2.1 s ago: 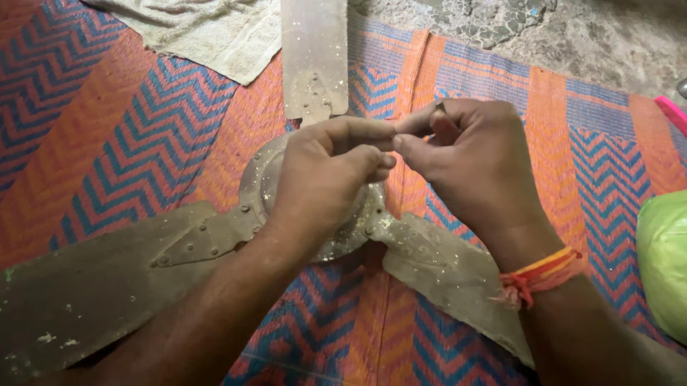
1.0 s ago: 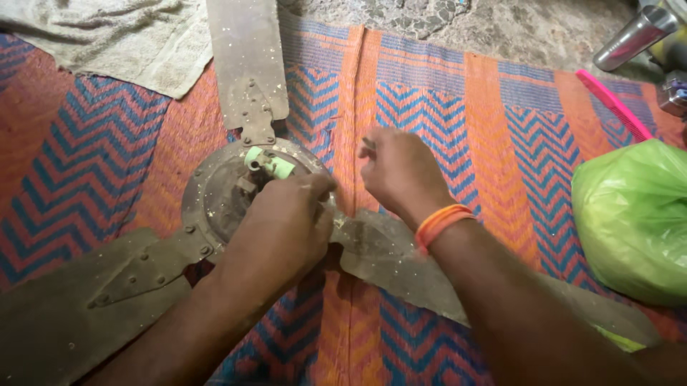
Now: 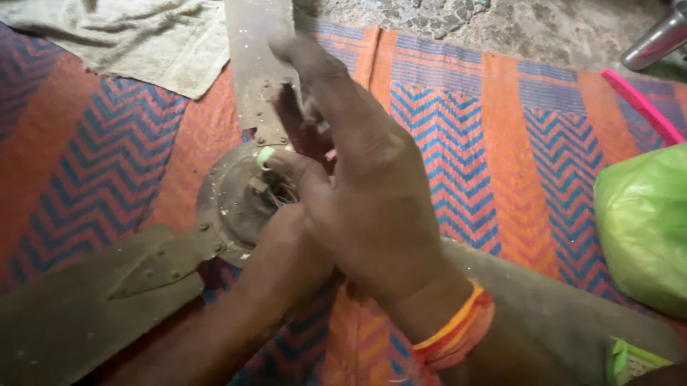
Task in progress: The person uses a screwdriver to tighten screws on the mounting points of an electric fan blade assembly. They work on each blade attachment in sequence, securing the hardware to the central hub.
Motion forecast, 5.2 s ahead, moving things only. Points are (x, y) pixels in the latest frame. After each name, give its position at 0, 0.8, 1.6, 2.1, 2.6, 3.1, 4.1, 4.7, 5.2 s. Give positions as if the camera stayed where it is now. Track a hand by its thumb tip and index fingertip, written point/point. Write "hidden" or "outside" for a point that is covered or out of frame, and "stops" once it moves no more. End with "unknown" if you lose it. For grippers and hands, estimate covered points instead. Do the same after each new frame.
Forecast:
red-handled screwdriver: (306, 139) (316, 134) (301, 143) (302, 134) (302, 126) (302, 134) (301, 132) (313, 181) (312, 192)
left hand: (353, 224)/(360, 226) (342, 229)/(340, 225) (337, 227)/(341, 245) (343, 222)/(333, 212) (337, 223)/(326, 219) (338, 224)/(327, 223) (336, 226)/(326, 220) (338, 231)/(329, 220) (336, 236)/(322, 230)
right hand: (278, 165)/(286, 41) (277, 138)/(302, 94) (278, 137)/(248, 70) (269, 152)/(245, 83) (277, 147)/(253, 84) (272, 146)/(250, 82) (271, 150)/(259, 100) (298, 90)/(287, 149) (294, 103)/(292, 181)

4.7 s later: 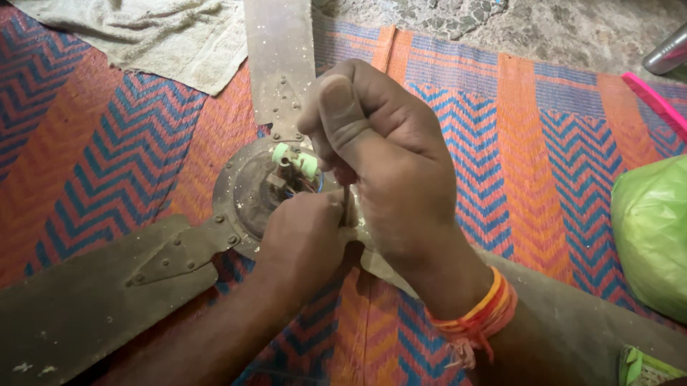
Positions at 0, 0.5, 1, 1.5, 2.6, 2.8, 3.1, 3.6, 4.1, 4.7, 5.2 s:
red-handled screwdriver: (345, 177) (346, 189) (339, 175) (338, 169) (345, 149) (336, 147) (337, 153) (335, 156) (337, 144) (330, 133) (339, 152)
right hand: (335, 82)/(319, 143) (335, 95)/(323, 176) (302, 147)/(303, 112) (307, 139)/(294, 87) (320, 128)/(317, 69) (326, 135)/(298, 61) (305, 144)/(292, 77) (310, 136)/(287, 70) (329, 129)/(297, 55) (283, 156)/(278, 56) (304, 126)/(292, 59)

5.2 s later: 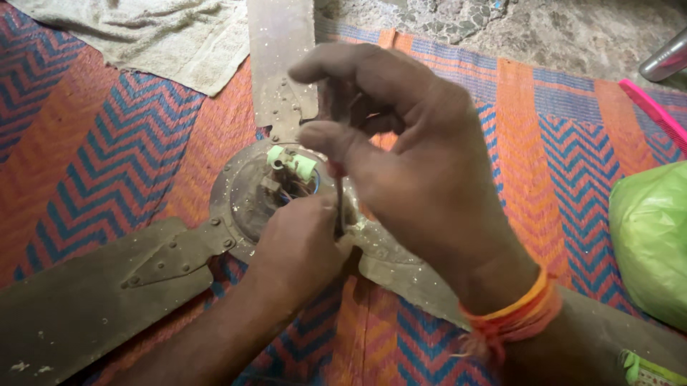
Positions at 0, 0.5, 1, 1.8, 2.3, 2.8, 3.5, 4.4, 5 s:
right hand: (302, 132)/(290, 66) (330, 132)/(311, 65) (320, 126)/(296, 65) (296, 148)/(300, 73) (301, 139)/(297, 82) (321, 137)/(297, 67) (313, 129)/(298, 62) (311, 140)/(293, 54) (306, 137)/(301, 72)

